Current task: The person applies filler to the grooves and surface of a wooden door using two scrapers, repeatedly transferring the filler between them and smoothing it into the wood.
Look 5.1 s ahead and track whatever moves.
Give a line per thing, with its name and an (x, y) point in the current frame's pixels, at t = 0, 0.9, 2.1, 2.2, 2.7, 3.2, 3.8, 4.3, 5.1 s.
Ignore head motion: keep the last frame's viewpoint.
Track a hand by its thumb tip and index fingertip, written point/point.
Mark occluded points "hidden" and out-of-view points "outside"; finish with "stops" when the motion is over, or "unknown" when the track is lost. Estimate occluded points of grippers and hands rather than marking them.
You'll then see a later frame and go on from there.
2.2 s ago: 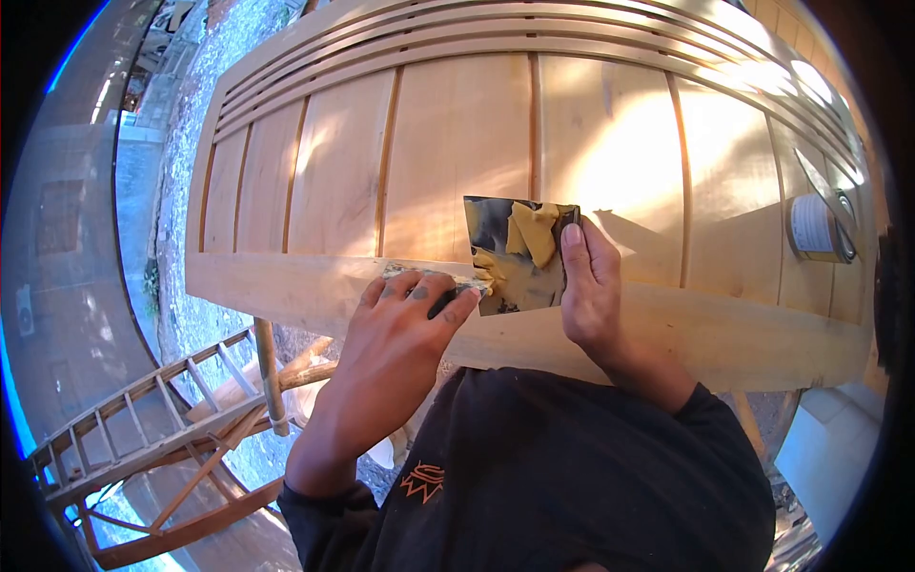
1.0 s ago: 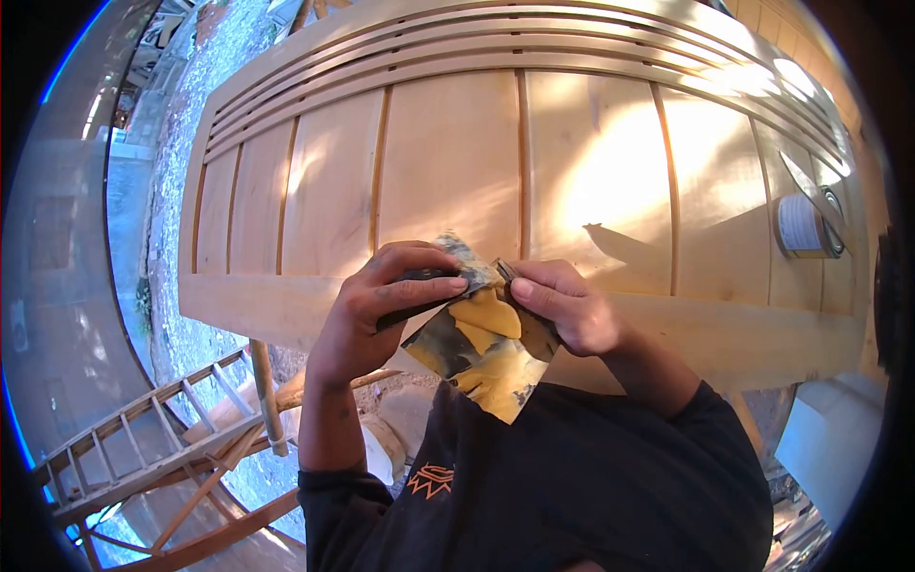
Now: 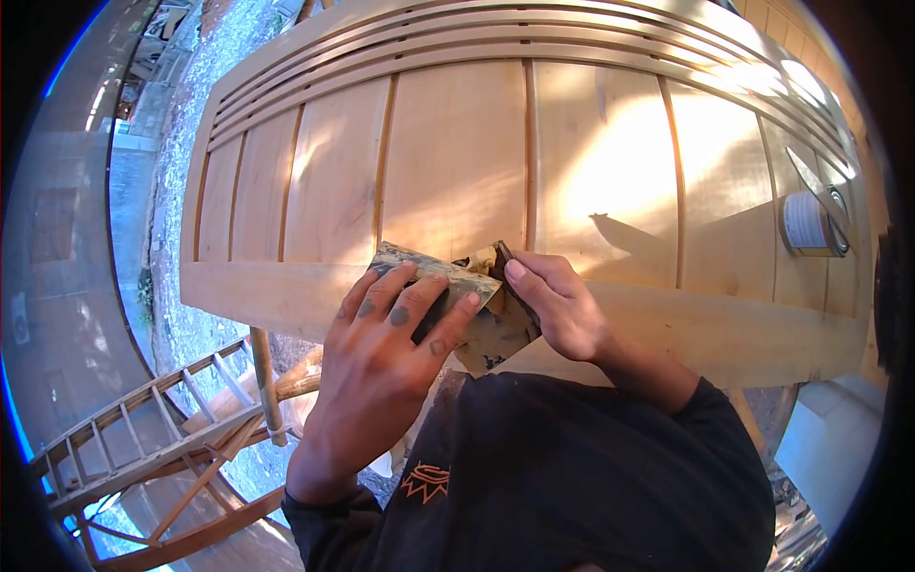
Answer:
wide metal scraper loaded with yellow filler: (502, 317) (452, 273) (428, 221) (433, 224) (407, 280) (392, 262) (343, 216) (378, 166) (364, 158)
tapered metal scraper with black grip: (417, 273) (413, 247) (316, 242) (322, 268) (330, 284) (289, 283) (292, 229) (316, 201) (342, 150)
right hand: (511, 259)/(497, 292) (474, 225)/(469, 251) (487, 217)/(464, 199) (488, 226)/(465, 209) (458, 271)/(434, 260) (439, 265)/(418, 261) (367, 202)/(362, 215) (404, 153)/(397, 169) (391, 138)/(387, 152)

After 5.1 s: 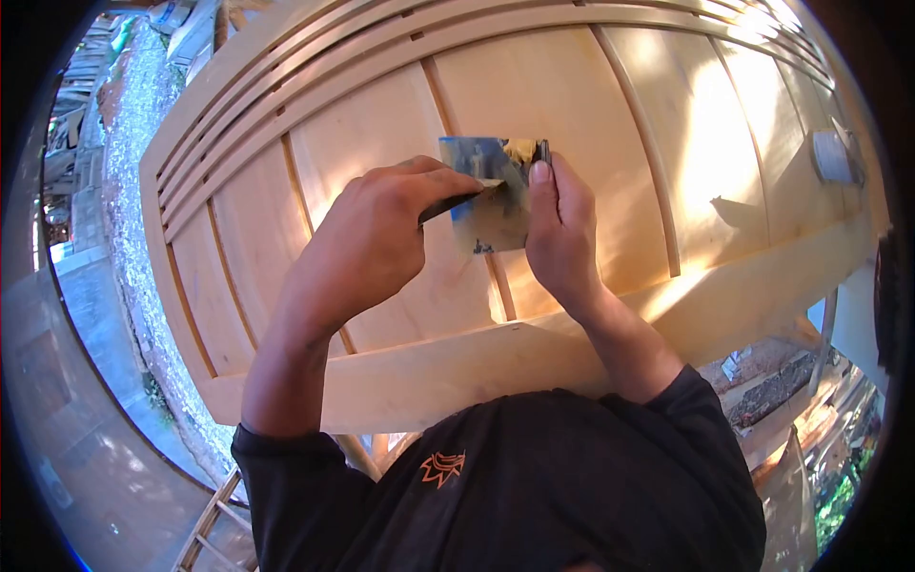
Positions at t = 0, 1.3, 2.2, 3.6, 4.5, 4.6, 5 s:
wide metal scraper loaded with yellow filler: (495, 197) (616, 144) (596, 145) (579, 155) stops
tapered metal scraper with black grip: (465, 194) (389, 73) (414, 128) (368, 81) (423, 307) (430, 345) (319, 111)
left hand: (398, 225)/(468, 186) (365, 76)/(398, 52) (380, 146)/(431, 126) (344, 99)/(377, 70) (420, 326)/(442, 294) (429, 362)/(455, 330) (296, 134)/(324, 102)
right hand: (542, 162)/(527, 181) (673, 149)/(645, 140) (650, 141)/(621, 130) (636, 143)/(609, 131) (642, 142)/(617, 128) (643, 143)/(617, 130) (633, 139)/(615, 131)

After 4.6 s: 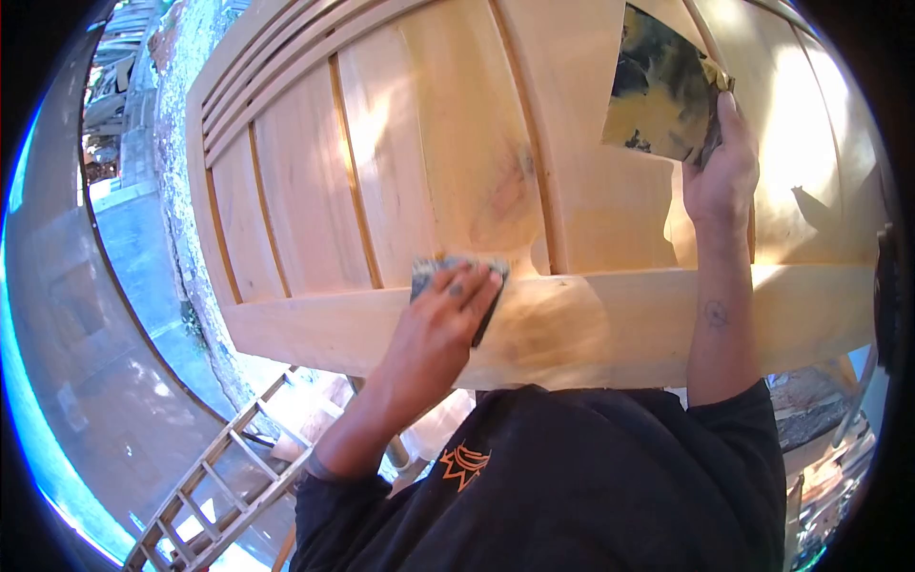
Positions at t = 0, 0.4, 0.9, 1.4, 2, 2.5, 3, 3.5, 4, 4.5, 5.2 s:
wide metal scraper loaded with yellow filler: (663, 90) (658, 98) (670, 103) (656, 100) (659, 100) (649, 107) (586, 178) (545, 316) (525, 230) (614, 135) (673, 84)
tapered metal scraper with black grip: (463, 286) (366, 24) (397, 26) (420, 140) (327, 81) (353, 20) (540, 351) (405, 292) (383, 394) (407, 97) outside
left hand: (459, 307)/(495, 273) (338, 46)/(372, 16) (371, 47)/(398, 17) (383, 166)/(423, 124) (306, 105)/(341, 67) (350, 38)/(353, 4) (543, 382)/(554, 444) (434, 302)/(427, 336) (405, 392)/(375, 406) (405, 135)/(418, 86) (384, 14)/outside
right hand: (730, 94)/(702, 78) (719, 90)/(698, 82) (728, 103)/(702, 84) (718, 99)/(690, 86) (718, 95)/(700, 84) (703, 103)/(676, 91) (674, 157)/(613, 133) (645, 283)/(583, 248) (618, 218)/(572, 188) (698, 128)/(660, 95) (737, 94)/(715, 79)

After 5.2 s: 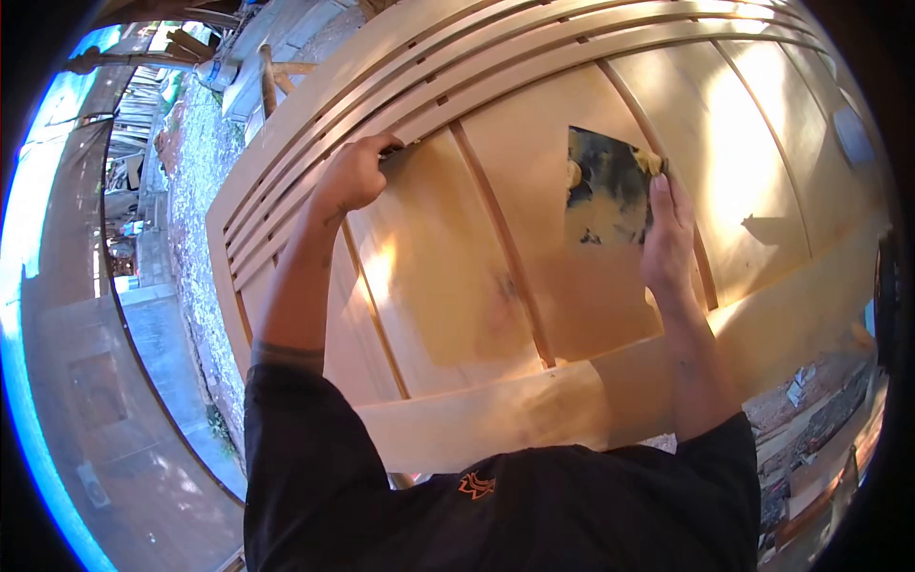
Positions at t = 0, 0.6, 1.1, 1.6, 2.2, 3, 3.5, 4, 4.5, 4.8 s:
wide metal scraper loaded with yellow filler: (610, 186) (599, 188) (597, 190) (598, 191) (592, 194) (607, 196) (598, 198) (588, 211) (603, 194) (597, 203)
tapered metal scraper with black grip: (395, 150) (465, 338) (415, 257) (427, 129) (520, 388) (355, 179) (365, 181) (418, 339) (341, 214) (346, 186)
left hand: (375, 169)/(399, 145) (432, 361)/(463, 333) (398, 278)/(434, 241) (409, 138)/(431, 121) (492, 404)/(522, 379) (330, 199)/(354, 172) (345, 209)/(363, 182) (403, 358)/(421, 327) (320, 239)/(340, 209) (330, 202)/(349, 177)
right hand: (664, 173)/(646, 163) (649, 174)/(626, 166) (650, 176)/(629, 171) (652, 169)/(636, 164) (643, 178)/(622, 169) (657, 178)/(636, 170) (644, 185)/(632, 175) (634, 195)/(615, 184) (646, 182)/(639, 169) (642, 181)/(625, 172)

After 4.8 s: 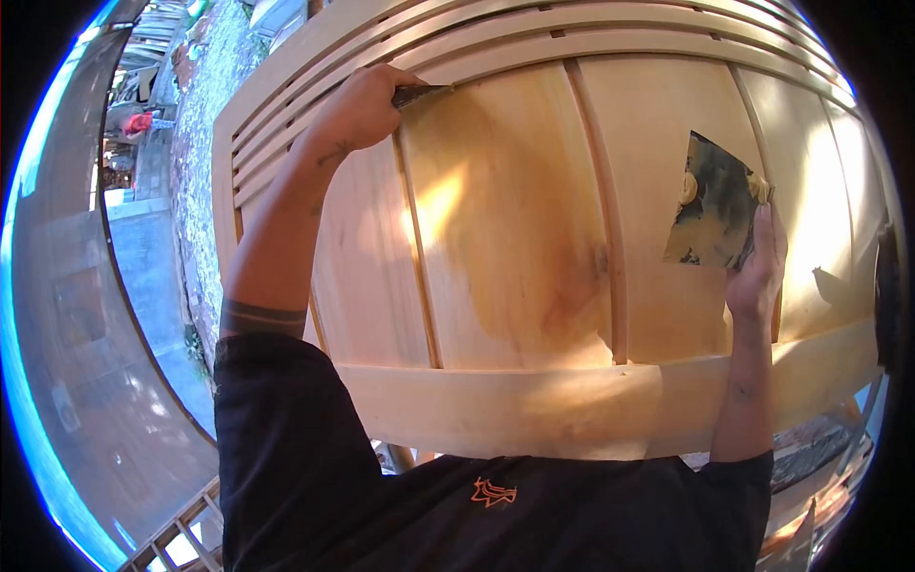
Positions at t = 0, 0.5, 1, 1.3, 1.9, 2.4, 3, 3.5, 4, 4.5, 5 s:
wide metal scraper loaded with yellow filler: (713, 204) (691, 211) (683, 240) (669, 250) (688, 243) (701, 241) (697, 229) (695, 232) (701, 228) (680, 235) (664, 239)
tapered metal scraper with black grip: (419, 94) (432, 95) (553, 277) (567, 303) (660, 339) (448, 113) (440, 88) (415, 167) (468, 328) (446, 268) (487, 356)
left hand: (394, 109)/(424, 86) (420, 133)/(405, 75) (550, 309)/(544, 259) (568, 330)/(557, 283) (647, 345)/(687, 347) (413, 155)/(454, 102) (412, 101)/(453, 79) (380, 190)/(430, 162) (440, 346)/(471, 314) (413, 293)/(452, 258) (455, 374)/(492, 342)
right hand: (767, 204)/(746, 185) (743, 212)/(728, 195) (733, 230)/(700, 212) (720, 235)/(684, 220) (737, 241)/(705, 223) (754, 235)/(728, 211) (748, 219)/(722, 199) (744, 225)/(716, 202) (744, 232)/(716, 214) (728, 230)/(702, 212) (714, 231)/(687, 212)

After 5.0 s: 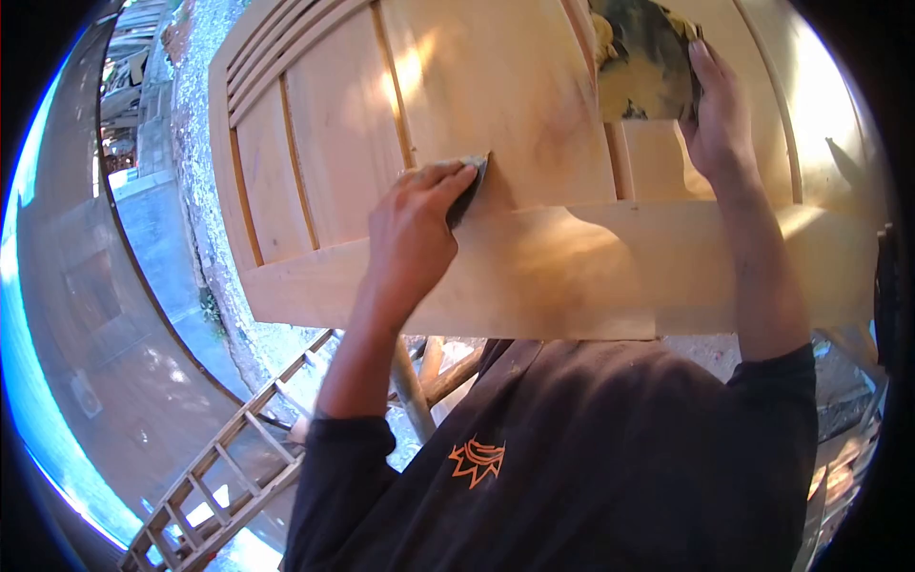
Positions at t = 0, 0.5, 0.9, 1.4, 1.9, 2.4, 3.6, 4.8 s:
wide metal scraper loaded with yellow filler: (646, 60) (636, 63) (633, 47) (648, 94) (692, 314) (672, 360) (637, 291) (763, 75)
tapered metal scraper with black grip: (466, 186) (418, 122) (419, 167) (380, 223) (577, 437) (451, 380) (473, 194) (353, 204)
left hand: (431, 209)/(471, 170) (376, 148)/(422, 111) (386, 200)/(440, 155) (396, 268)/(354, 207) (555, 420)/(591, 469) (423, 410)/(424, 373) (451, 212)/(458, 179) (331, 196)/(344, 193)
right hand: (695, 45)/(664, 36) (693, 44)/(661, 37) (688, 38)/(661, 30) (728, 86)/(684, 68) (778, 305)/(745, 270) (748, 339)/(712, 320) (712, 283)/(663, 220) (764, 36)/(738, 18)

